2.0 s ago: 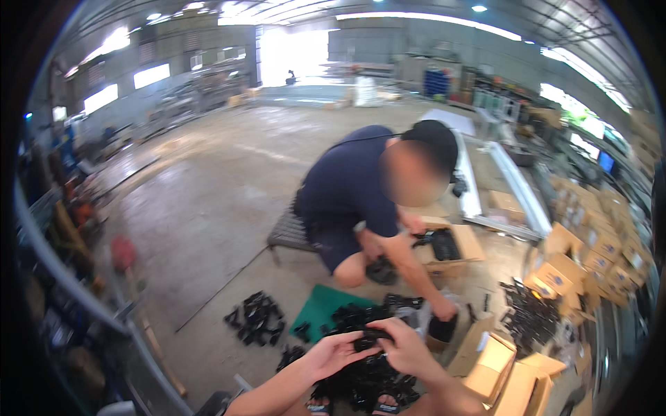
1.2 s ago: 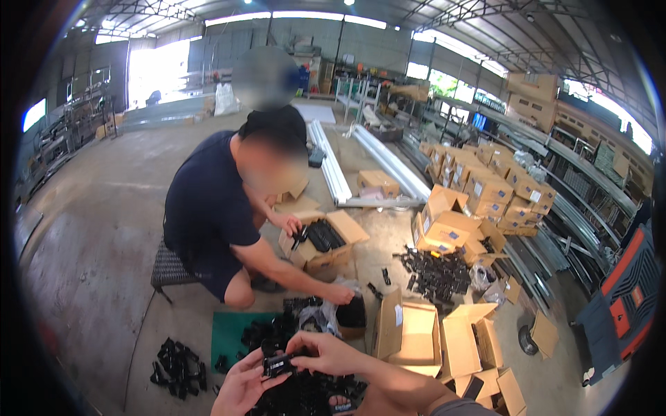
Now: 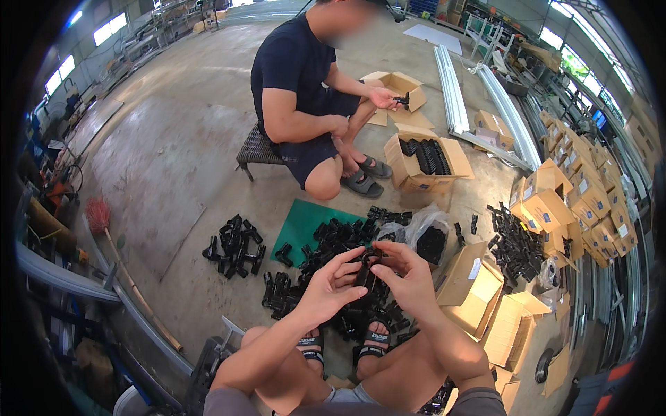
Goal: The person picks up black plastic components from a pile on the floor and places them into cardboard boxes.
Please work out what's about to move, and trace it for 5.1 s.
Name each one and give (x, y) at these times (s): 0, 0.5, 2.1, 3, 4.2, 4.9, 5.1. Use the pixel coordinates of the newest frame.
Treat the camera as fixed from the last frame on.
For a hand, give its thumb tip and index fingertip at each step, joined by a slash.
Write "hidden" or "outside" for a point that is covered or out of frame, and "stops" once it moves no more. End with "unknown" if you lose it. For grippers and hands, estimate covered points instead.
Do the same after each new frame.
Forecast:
black pipe joint clamp: (367, 269) (361, 276) (336, 265) hidden (352, 267) stops
left hand: (365, 294)/(362, 250) (364, 296)/(365, 250) (342, 272)/(327, 243) (345, 276)/(352, 246) (350, 285)/(349, 241) (346, 284)/(345, 250) (347, 284)/(345, 253)
right hand: (374, 267)/(377, 243) (370, 272)/(374, 243) (427, 261)/(428, 256) (430, 260)/(432, 258) (353, 275)/(353, 271) stops

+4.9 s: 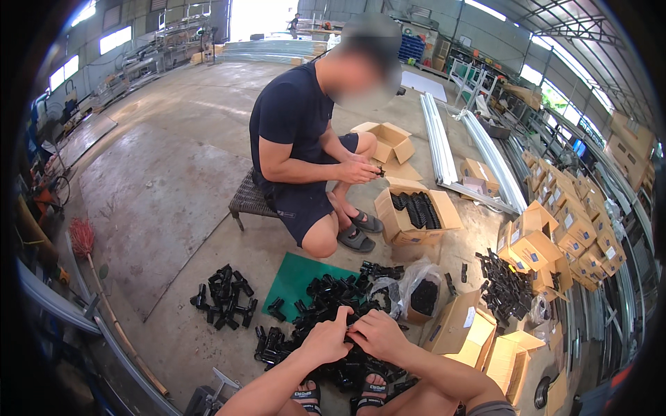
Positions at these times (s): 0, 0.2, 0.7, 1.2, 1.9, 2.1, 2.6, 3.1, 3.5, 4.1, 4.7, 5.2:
black pipe joint clamp: (351, 329) (350, 326) (348, 323) (347, 318) (353, 309) (356, 306) (360, 310) (327, 319) (367, 322) stops
left hand: (349, 343)/(347, 310) (350, 343)/(348, 313) (349, 337)/(343, 314) (355, 327)/(347, 307) (350, 320)/(350, 301) (353, 317)/(352, 300) (356, 322)/(355, 305) (341, 320)/(340, 305) (367, 325)/(367, 311) stops
right hand: (353, 336)/(356, 332) (353, 335)/(357, 332) (353, 327)/(356, 317) (364, 312)/(357, 300) (365, 309)/(362, 299) (367, 308)/(364, 298) (369, 310)/(366, 300) (613, 270)/(612, 269) (409, 321)/(414, 297) (375, 300)/(375, 308) (379, 296)/(378, 296) (378, 302)/(370, 302)

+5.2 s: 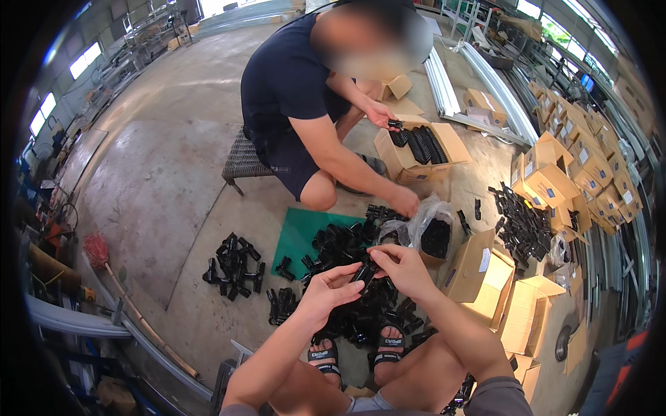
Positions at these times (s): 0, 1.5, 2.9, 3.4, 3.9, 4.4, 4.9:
black pipe joint clamp: (364, 274) (343, 259) (430, 117) (335, 259) (327, 281) (321, 275) (321, 275)
left hand: (361, 284)/(360, 266) (331, 266)/(336, 253) (422, 126)/(421, 118) (331, 267)/(326, 252) (323, 287)/(317, 276) (315, 281)/(310, 269) (315, 281)/(311, 268)
right hand: (374, 252)/(368, 251) (408, 237)/(409, 229) (384, 251)/(385, 249) (387, 254)/(385, 248) (392, 258)/(388, 254) (393, 256)/(394, 253) (394, 240)/(389, 235)

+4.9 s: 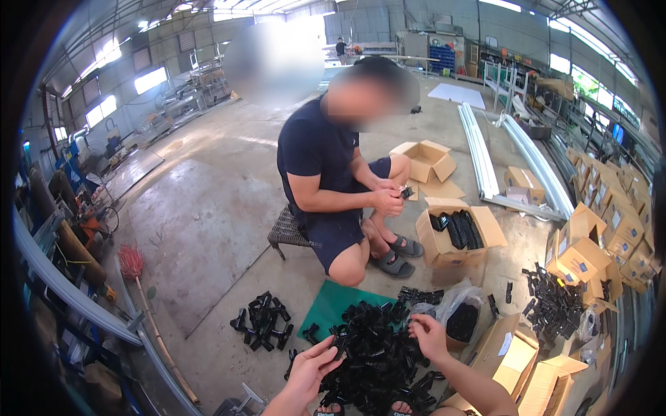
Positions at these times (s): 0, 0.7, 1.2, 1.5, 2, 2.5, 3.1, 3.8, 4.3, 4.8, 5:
black pipe joint clamp: (340, 345) (360, 326) (371, 337) (372, 338) (374, 343) (372, 339) (369, 340) (353, 332) (382, 369) (389, 373) (385, 380)
small bolt: (411, 321) (382, 337) (381, 341) (382, 341) (383, 348) (380, 345) (378, 345) hidden hidden hidden hidden
left hand: (334, 350)/(333, 338) (348, 339)/(353, 321) (361, 350)/(364, 331) (367, 354)/(363, 331) (367, 357)/(363, 335) (366, 357)/(362, 334) (360, 354)/(359, 333) (352, 348)/(349, 329) (383, 378)/(384, 359) (447, 415)/(483, 390) outside/(542, 413)
right hand: (417, 322)/(413, 318) (391, 343)/(391, 329) (385, 346)/(387, 336) (387, 347)/(388, 338) (387, 346)/(389, 343) (383, 349)/(386, 347) (382, 349)/(384, 345) (401, 340)/(397, 338) (390, 345)/(382, 350) (388, 348)/(386, 355) (387, 355)/(385, 361)

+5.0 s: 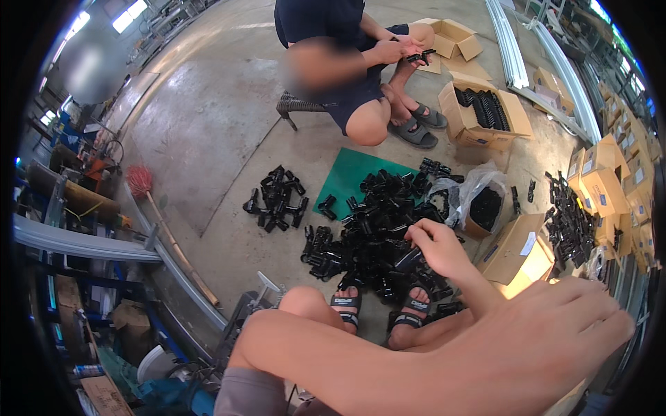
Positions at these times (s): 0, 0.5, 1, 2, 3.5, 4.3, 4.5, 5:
black pipe joint clamp: (410, 259) (507, 304) hidden hidden hidden hidden hidden hidden
black clamp half: hidden hidden hidden hidden (484, 385) (492, 414) (505, 405) (515, 277)
black clamp half: hidden hidden hidden hidden (484, 385) (492, 414) (505, 405) (515, 277)
stack of black clamp halves: hidden hidden hidden hidden (480, 383) (488, 414) (501, 405) (513, 278)
left hand: (571, 366)/(611, 335) (441, 264)/(452, 250) (337, 244)/(340, 234) (329, 315)/(317, 308) (320, 307)/(307, 298) (280, 302)/(268, 290) (307, 298)/(298, 288) (322, 295)/(327, 277)
right hand: (413, 228)/(410, 236) (523, 290)/(510, 297) (510, 366)/(502, 372) (516, 382)/(525, 389) (475, 385)/(488, 386) (496, 411)/(496, 410) (507, 406)/(509, 398) (504, 279)/(515, 280)

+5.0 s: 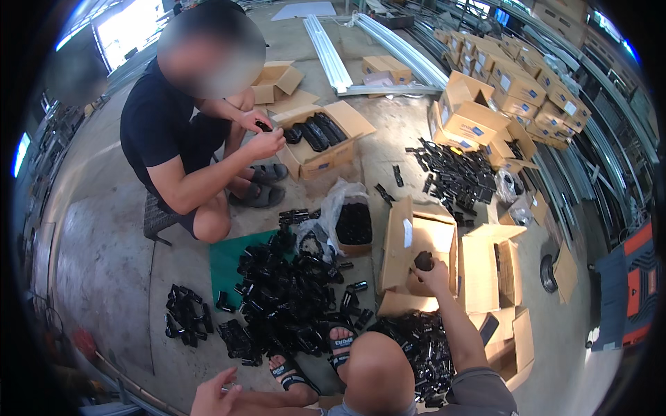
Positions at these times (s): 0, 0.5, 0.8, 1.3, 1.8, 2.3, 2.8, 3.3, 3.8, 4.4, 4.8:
black clamp half: (425, 262) (428, 259) (427, 259) (421, 242) (273, 353) (261, 334) (268, 323) (258, 307) (256, 305) (251, 304) (219, 293)
black clamp half: (425, 262) (428, 259) (427, 259) (421, 242) (278, 354) (272, 336) (273, 303) (287, 291) (284, 284) (276, 288) (285, 291)
stack of black clamp halves: (425, 262) (429, 259) (429, 261) (413, 270) stops
left hand: (237, 387)/(234, 371) (250, 377)/(243, 361) (253, 377)/(246, 361) (262, 368)/(255, 342) (256, 354)/(241, 321) (249, 331)/(250, 317) (273, 326)/(278, 313) (262, 313)/(266, 309) (244, 305)/(260, 289) (247, 308)/(255, 288) (220, 302)/(214, 277)
right hand: (414, 272)/(427, 263) (419, 272)/(423, 267) (418, 274)/(421, 267) (422, 234)/(420, 238) (259, 334)/(254, 333) (270, 317)/(265, 328) (268, 302)/(271, 296) (281, 296)/(284, 285) (280, 292)/(286, 274) (276, 305)/(273, 283) (279, 305)/(277, 295)

